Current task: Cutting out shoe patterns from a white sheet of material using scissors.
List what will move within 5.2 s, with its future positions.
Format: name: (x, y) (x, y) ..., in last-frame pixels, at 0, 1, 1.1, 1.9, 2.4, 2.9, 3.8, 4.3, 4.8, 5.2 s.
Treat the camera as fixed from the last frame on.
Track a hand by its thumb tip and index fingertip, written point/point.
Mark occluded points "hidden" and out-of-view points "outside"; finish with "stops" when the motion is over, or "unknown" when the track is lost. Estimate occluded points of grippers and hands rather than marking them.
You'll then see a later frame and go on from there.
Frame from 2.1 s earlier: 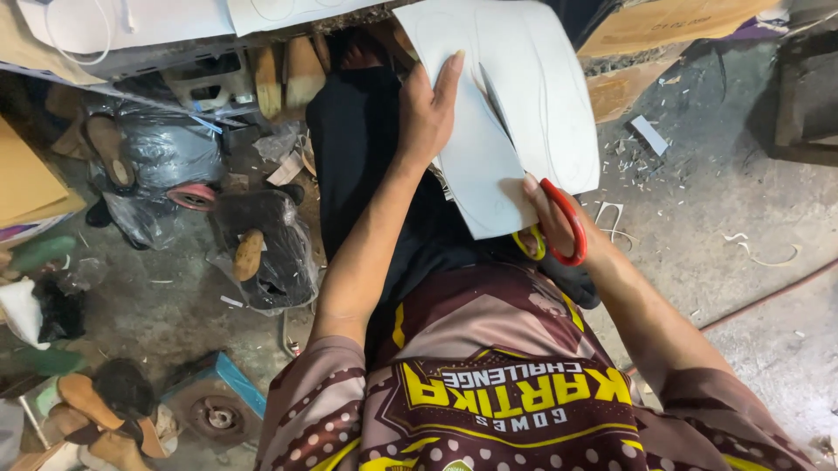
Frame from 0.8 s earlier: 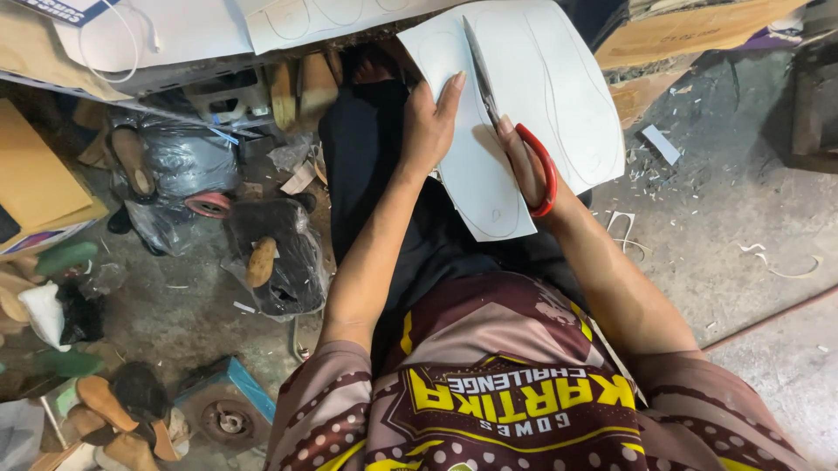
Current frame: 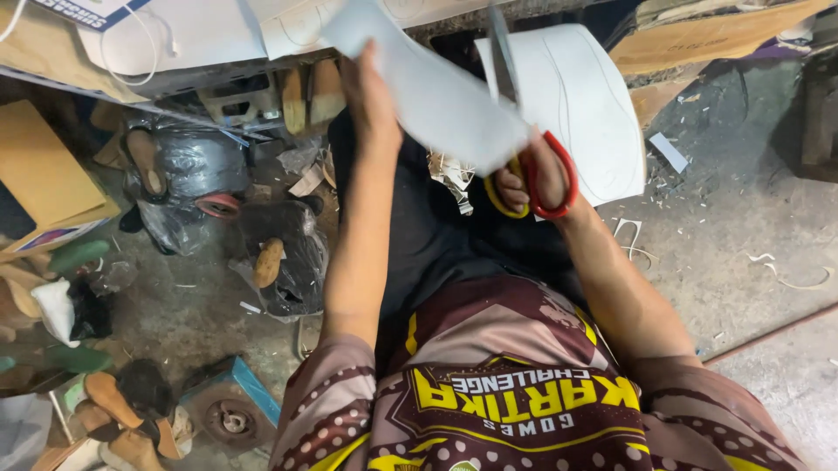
scissors with red and yellow handles: (519, 141) (599, 134) (604, 125) (588, 239) (535, 233) (527, 229) (521, 221) (517, 209) (519, 213) (513, 214)
white sheet with sole outline: (576, 111) (523, 109) (512, 115) (479, 87) (459, 86) (457, 94) (463, 102) (456, 107) (445, 111) (455, 116)
left hand: (370, 43)/(374, 34) (470, 120)/(469, 117) (458, 118)/(454, 113) (445, 91)/(440, 94) (426, 79)/(433, 83) (426, 86)/(434, 86) (442, 98)/(439, 94) (452, 107)/(449, 111) (462, 119)/(461, 132) (407, 53)/(403, 27)
right hand: (535, 128)/(507, 181) (595, 137)/(556, 152) (603, 123)/(571, 140) (591, 262)/(567, 269) (532, 251)/(524, 260) (529, 240)/(514, 255) (525, 233)/(507, 244) (518, 217)/(495, 239) (512, 207)/(497, 242) (506, 222)/(508, 244)

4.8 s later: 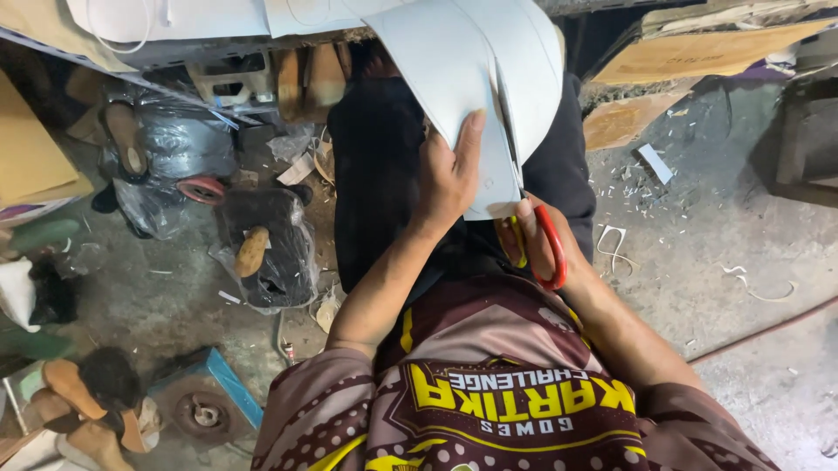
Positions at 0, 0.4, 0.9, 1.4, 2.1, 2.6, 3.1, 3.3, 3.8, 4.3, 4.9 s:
scissors with red and yellow handles: (525, 207) (522, 207) (534, 198) (538, 194) (538, 160) (526, 118) (513, 64) (518, 59) (536, 67) (559, 78) (561, 139)
white sheet with sole outline: (484, 85) (494, 93) (487, 81) (493, 90) (502, 86) (506, 64) outside outside outside (523, 50) (482, 161)
white strip with sole outline: hidden hidden hidden hidden (470, 124) (453, 102) (436, 59) (430, 52) outside outside hidden
left hand: (482, 104)/(477, 119) (431, 30)/(425, 4) (448, 48)/(455, 62) (462, 65)/(469, 64) (468, 75)/(476, 54) (459, 56)/(472, 46) (450, 26)/(459, 33) (447, 24)/(452, 30) outside (509, 105)/(492, 84) (474, 138)/(463, 123)
right hand: (520, 200)/(501, 235) (516, 214)/(513, 237) (536, 207)/(520, 240) (539, 197)/(512, 250) (551, 171)/(519, 213) (534, 119)/(503, 160) (512, 51)/(505, 108) (510, 51)/(516, 102) (530, 77)/(512, 105) (555, 95)/(522, 110) (519, 159)/(527, 162)

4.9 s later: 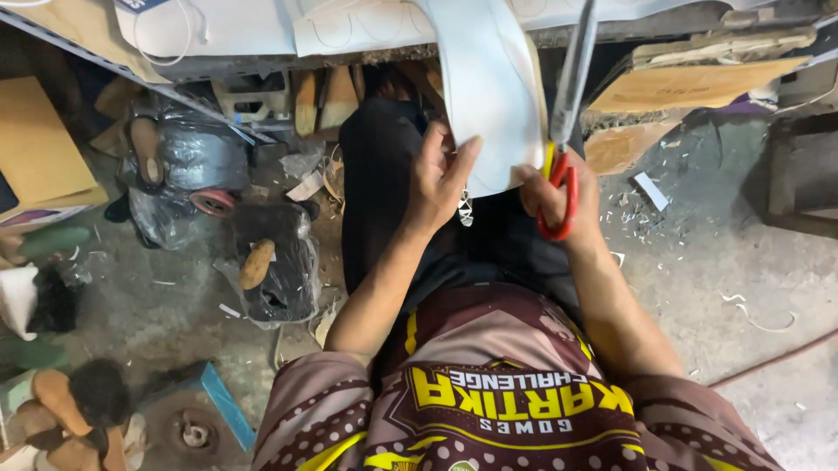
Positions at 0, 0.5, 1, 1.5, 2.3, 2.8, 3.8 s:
scissors with red and yellow handles: (558, 150) (528, 207) (514, 193) (525, 186) (533, 195) (541, 201) (539, 211)
white sheet with sole outline: (492, 98) (345, 48) (413, 60) (426, 68) (427, 60) (416, 74) (398, 76)
left hand: (477, 146)/(468, 133) (441, 83)/(456, 103) (478, 100)/(481, 100) (497, 107)/(469, 79) (503, 109)/(493, 87) (503, 135)/(500, 122) (439, 101)/(447, 82)
right hand: (519, 168)/(526, 172) (524, 220)/(505, 224) (517, 204)/(492, 214) (533, 195)/(494, 208) (535, 199)/(507, 220) (540, 215)/(517, 228) (536, 221)/(530, 242)

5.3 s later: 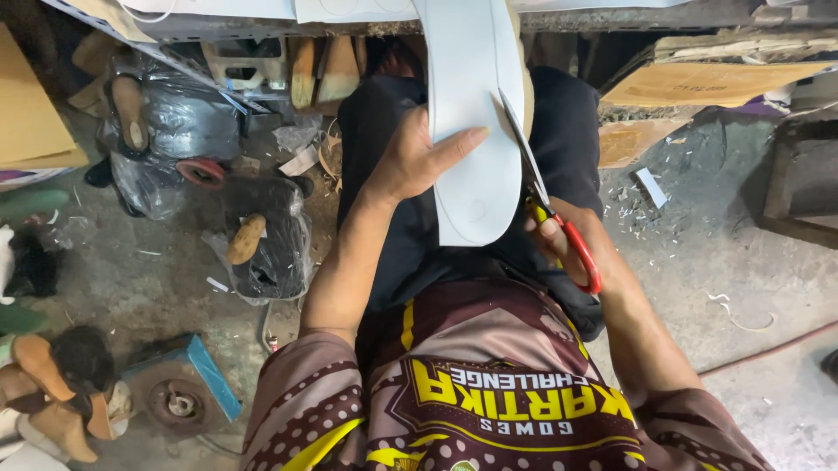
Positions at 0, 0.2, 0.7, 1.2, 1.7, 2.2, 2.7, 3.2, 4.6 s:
scissors with red and yellow handles: (545, 207) (542, 202) (563, 240) (571, 255) (569, 271) (574, 282) (575, 264) (546, 199) (566, 201)
white sheet with sole outline: (474, 118) (480, 123) (488, 126) (492, 136) (504, 150) (505, 156) (505, 159) (503, 164) (450, 186)
left hand: (496, 130)/(492, 132) (505, 140)/(490, 153) (471, 82)/(473, 55) (479, 105)/(479, 83) (504, 124)/(490, 127) (489, 93)/(490, 101) (502, 111)/(497, 125) (518, 110)/(506, 136) (512, 156)/(479, 174)
right hand: (541, 218)/(538, 245) (538, 211)/(530, 242) (536, 223)/(546, 260) (543, 231)/(546, 250) (530, 225)/(528, 228) (523, 212)/(520, 214) (525, 207)/(520, 207) (535, 206)/(525, 220) (561, 221)/(558, 237)

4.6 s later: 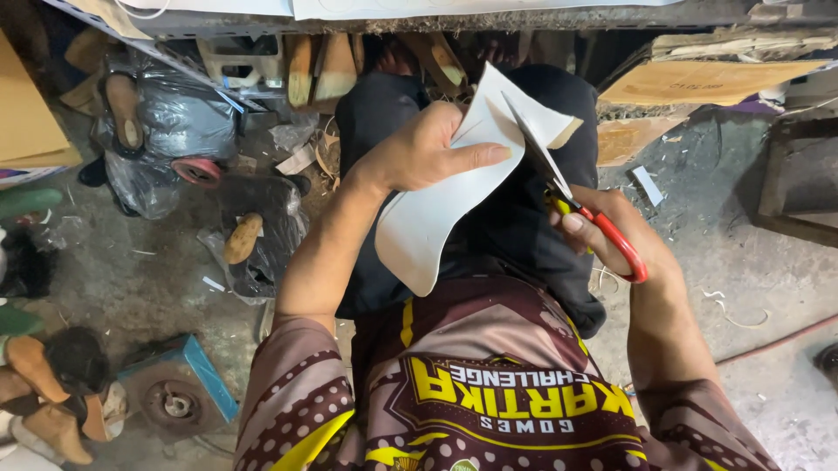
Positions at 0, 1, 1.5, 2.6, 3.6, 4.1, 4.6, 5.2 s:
scissors with red and yellow handles: (567, 199) (548, 192) (557, 193) (559, 197) (546, 207) stops
white sheet with sole outline: (452, 183) (455, 129) (447, 127) (431, 110) (410, 62) (420, 79) stops
left hand: (514, 153)/(480, 171) (503, 121)/(499, 112) (492, 135)/(524, 102) (500, 146)/(493, 132) (437, 77)/(433, 97) (460, 103)/(450, 127) (455, 91)/(450, 108) (462, 94)/(458, 93)
right hand: (562, 218)/(558, 235) (539, 202)/(511, 207) (548, 212)/(523, 213) (560, 223)/(551, 236) (536, 220)/(545, 240) (534, 219)/(542, 238) (542, 237)/(524, 231) (535, 220)/(541, 237)

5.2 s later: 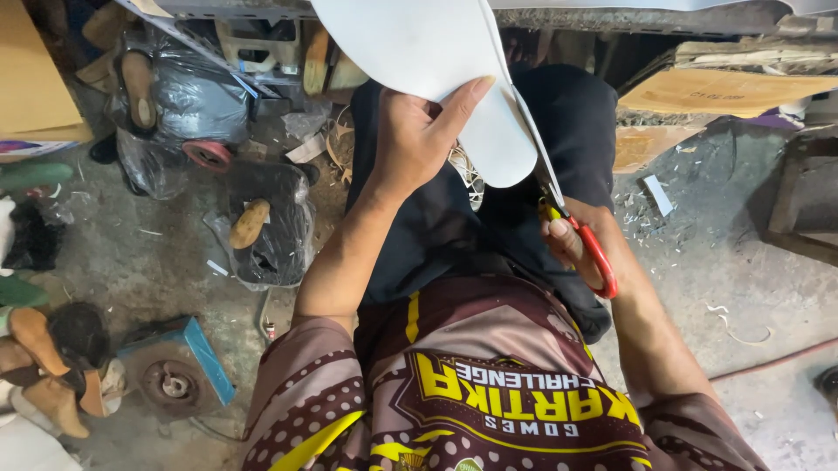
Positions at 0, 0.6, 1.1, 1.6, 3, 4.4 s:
scissors with red and yellow handles: (558, 209) (562, 213) (562, 215) (574, 220) (563, 193) (560, 188)
white sheet with sole outline: (443, 65) (462, 86) (470, 90) (477, 96) (495, 124) (496, 136)
left hand: (486, 88)/(480, 88) (501, 110)/(487, 134) (470, 75)/(470, 89) (488, 99)/(491, 95) (486, 91)/(493, 88) (511, 106)/(494, 129)
right hand: (548, 221)/(553, 239) (544, 220)/(541, 241) (546, 218)/(541, 237) (550, 215)/(555, 239) (561, 209)/(554, 232) (561, 208)/(542, 215)

